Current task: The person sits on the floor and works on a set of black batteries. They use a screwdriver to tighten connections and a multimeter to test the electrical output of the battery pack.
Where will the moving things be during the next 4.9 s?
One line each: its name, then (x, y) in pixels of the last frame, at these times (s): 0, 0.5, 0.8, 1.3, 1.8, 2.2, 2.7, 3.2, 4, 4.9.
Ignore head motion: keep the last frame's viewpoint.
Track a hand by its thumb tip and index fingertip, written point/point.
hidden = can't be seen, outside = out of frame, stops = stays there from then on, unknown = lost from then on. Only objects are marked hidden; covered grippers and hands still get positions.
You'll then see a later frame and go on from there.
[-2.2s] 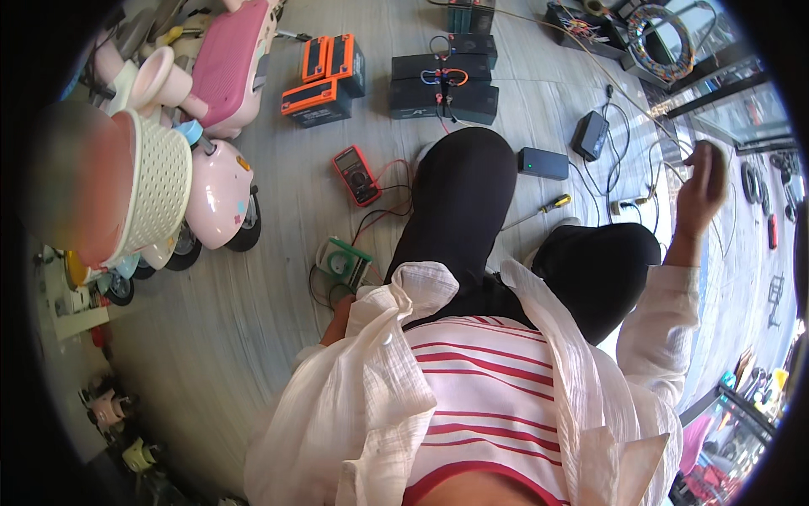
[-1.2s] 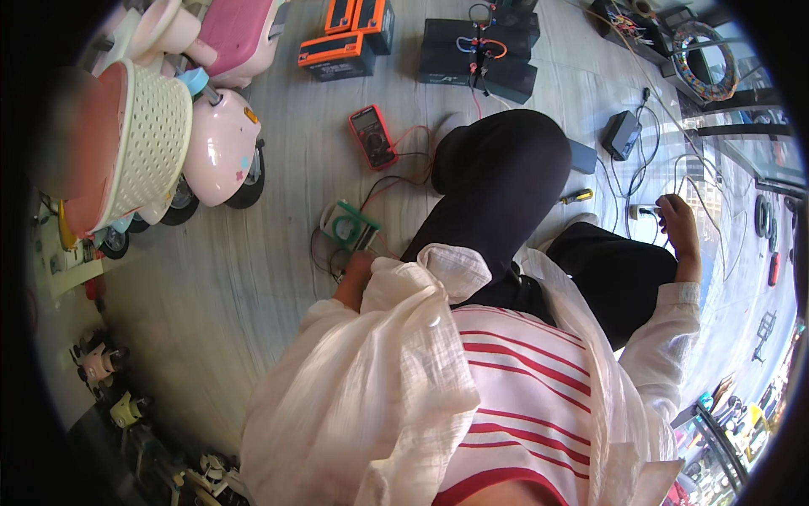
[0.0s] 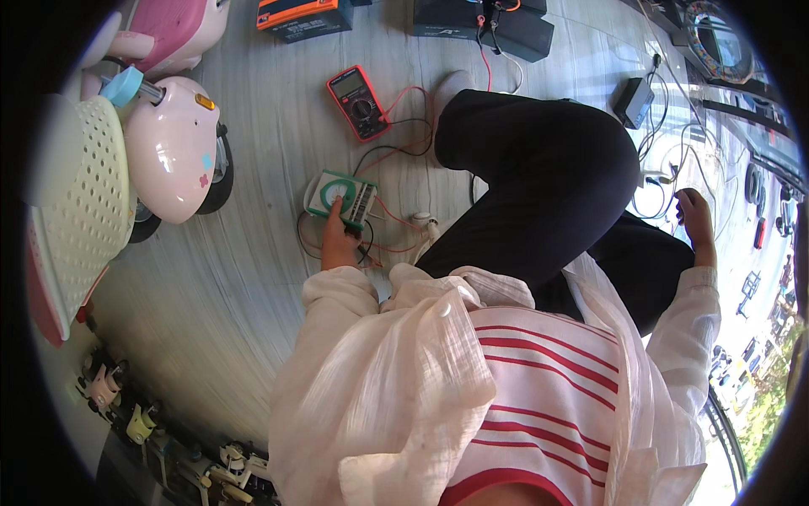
green and white analog battery tester: (341, 200) (280, 184) (138, 202) hidden hidden hidden outside outside outside outside
test probe with red lead: hidden hidden hidden (743, 103) (724, 191) (711, 166) (704, 130) (618, 30) (543, 1) outside
left hand: (339, 197)/(346, 204) (269, 196)/(274, 174) (135, 306)/(124, 183) unknown
right hand: (681, 192)/(676, 197) (684, 163)/(679, 161) (633, 212)/(632, 181) (745, 107)/(734, 93) (729, 180)/(696, 190) (714, 155)/(691, 167) (693, 120)/(687, 118) (628, 25)/(614, 25) outside/(539, 1) outside

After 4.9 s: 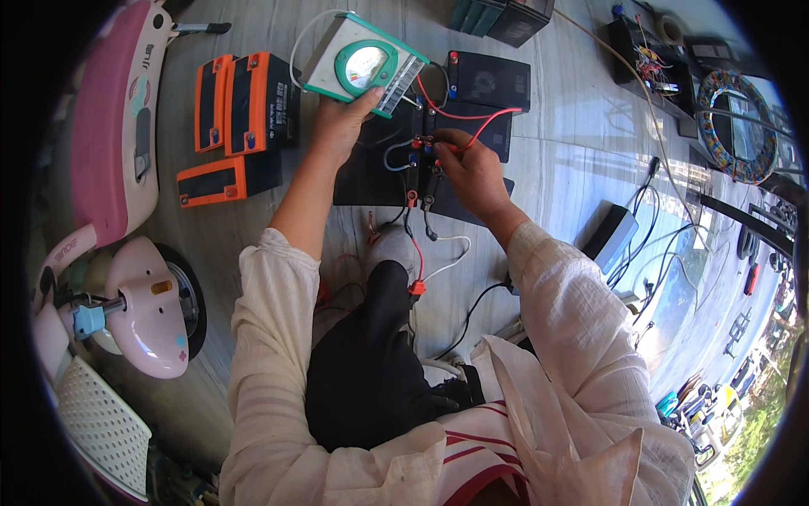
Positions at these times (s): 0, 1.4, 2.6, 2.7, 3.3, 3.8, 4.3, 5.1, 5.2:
green and white analog battery tester: (364, 66) (359, 73) (351, 93) (366, 101) (385, 97) (382, 95) stops
test probe with red lead: (442, 144) (429, 148) (489, 130) (484, 131) (482, 130) (480, 130) (477, 126) (460, 115) (459, 113)
left hand: (379, 89)/(369, 74) (373, 95)/(366, 82) (361, 114)/(357, 102) (373, 123)/(368, 109) (398, 127)/(391, 106) (393, 126)/(387, 108) stops
right hand: (439, 148)/(438, 140) (429, 157)/(426, 150) (482, 135)/(481, 124) (479, 137)/(479, 126) unknown

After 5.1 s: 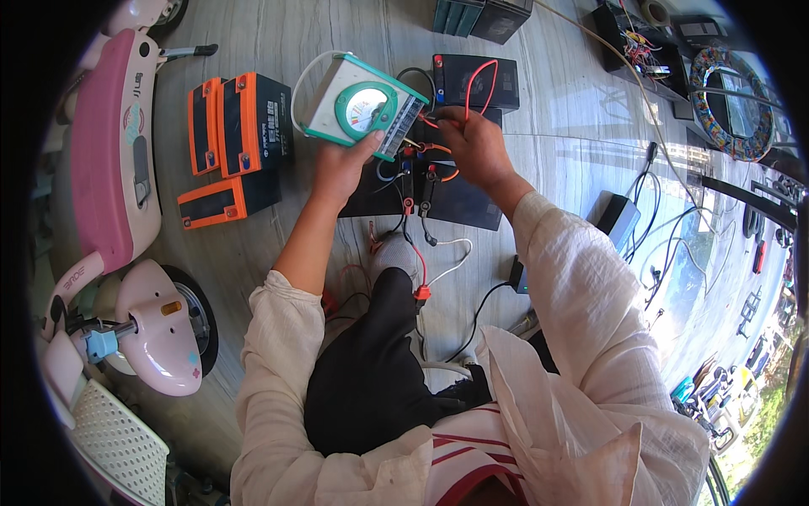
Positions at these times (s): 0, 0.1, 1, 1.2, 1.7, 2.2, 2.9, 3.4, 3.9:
green and white analog battery tester: (365, 106) (365, 106) (362, 109) (363, 110) (354, 136) stops
test probe with red lead: (449, 119) (447, 118) (431, 121) (434, 120) (473, 220) (452, 225) (433, 217) (423, 219) (434, 220)
left hand: (378, 135)/(373, 118) (379, 135)/(373, 118) (374, 135)/(369, 119) (372, 135)/(367, 119) (364, 166)/(356, 138) stops
right hand: (443, 125)/(440, 117) (442, 124)/(439, 117) (434, 128)/(429, 120) (439, 127)/(433, 119) (468, 225)/(466, 209) (450, 232)/(446, 218) (428, 225)/(424, 209) (425, 226)/(420, 209) (436, 223)/(430, 205)

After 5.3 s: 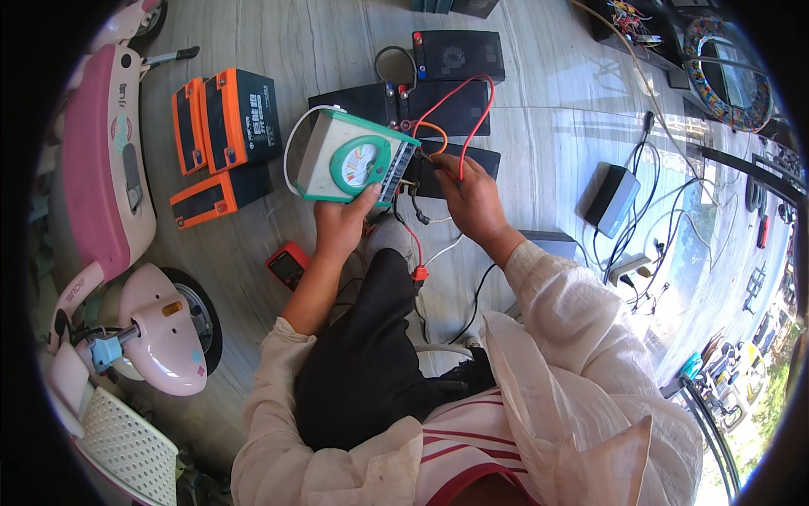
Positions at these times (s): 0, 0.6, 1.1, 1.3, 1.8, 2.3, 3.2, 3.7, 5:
green and white analog battery tester: (356, 159) (357, 158) (357, 158) (358, 156) (358, 158) (358, 156) (357, 157) (355, 156) (292, 167)
test probe with red lead: (445, 168) (432, 164) (433, 165) (440, 161) (431, 164) (420, 165) (426, 168) (424, 168) (412, 230)
right hand: (441, 175)/(439, 159) (435, 174)/(432, 160) (436, 173)/(433, 159) (439, 170)/(438, 157) (434, 176)/(430, 161) (429, 181)/(425, 165) (433, 182)/(428, 161) (433, 182)/(427, 162) (427, 239)/(422, 223)

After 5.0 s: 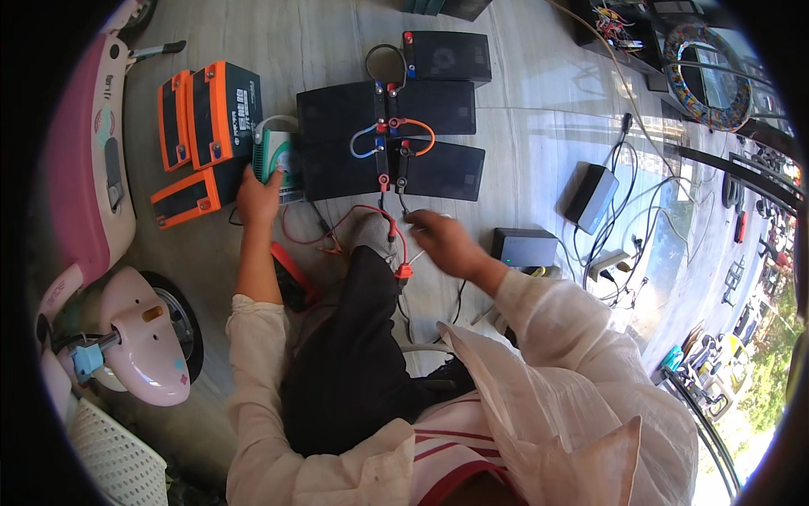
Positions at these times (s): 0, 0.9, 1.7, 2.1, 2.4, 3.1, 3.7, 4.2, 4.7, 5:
black battery with red and blue terminals: (447, 57) (436, 56) (532, 161) (532, 161) (532, 161) (532, 161) (532, 161) (532, 161) hidden hidden
yellow and black screwdriver: hidden (528, 280) (528, 280) (526, 295) (524, 308) (443, 221) (440, 218) (418, 252) (408, 229) (405, 235)
left hand: (278, 170)/(252, 164) (311, 184)/(303, 166) (395, 186)/(404, 195) (400, 181)/(407, 192) (402, 181)/(412, 192) (408, 178)/(419, 192) stops
right hand: (415, 235)/(409, 220) (473, 72)/(457, 24) (553, 207)/(570, 179) (525, 281)/(523, 276) (532, 313)/(530, 300) (452, 222)/(473, 190) (450, 217)/(471, 187) (440, 254)/(440, 220) (424, 221)/(436, 193) (432, 230)/(424, 195)

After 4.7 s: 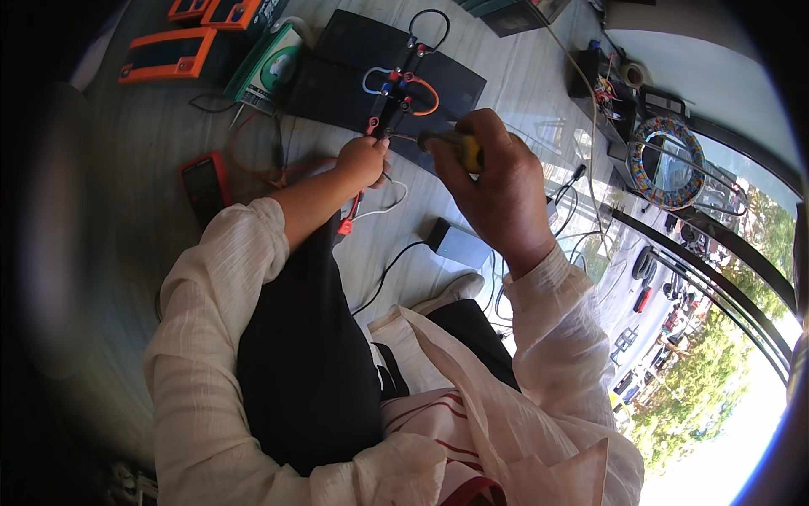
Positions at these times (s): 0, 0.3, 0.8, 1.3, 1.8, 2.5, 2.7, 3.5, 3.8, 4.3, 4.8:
right hand: (439, 156)/(464, 135) (447, 166)/(458, 129) (444, 157)/(465, 124) (450, 157)/(464, 131) (457, 154)/(475, 128) (466, 155)/(474, 128) (472, 163)/(483, 138) (465, 148)/(483, 125) (458, 153)/(470, 131) (465, 168)/(482, 136) (461, 166)/(477, 133)

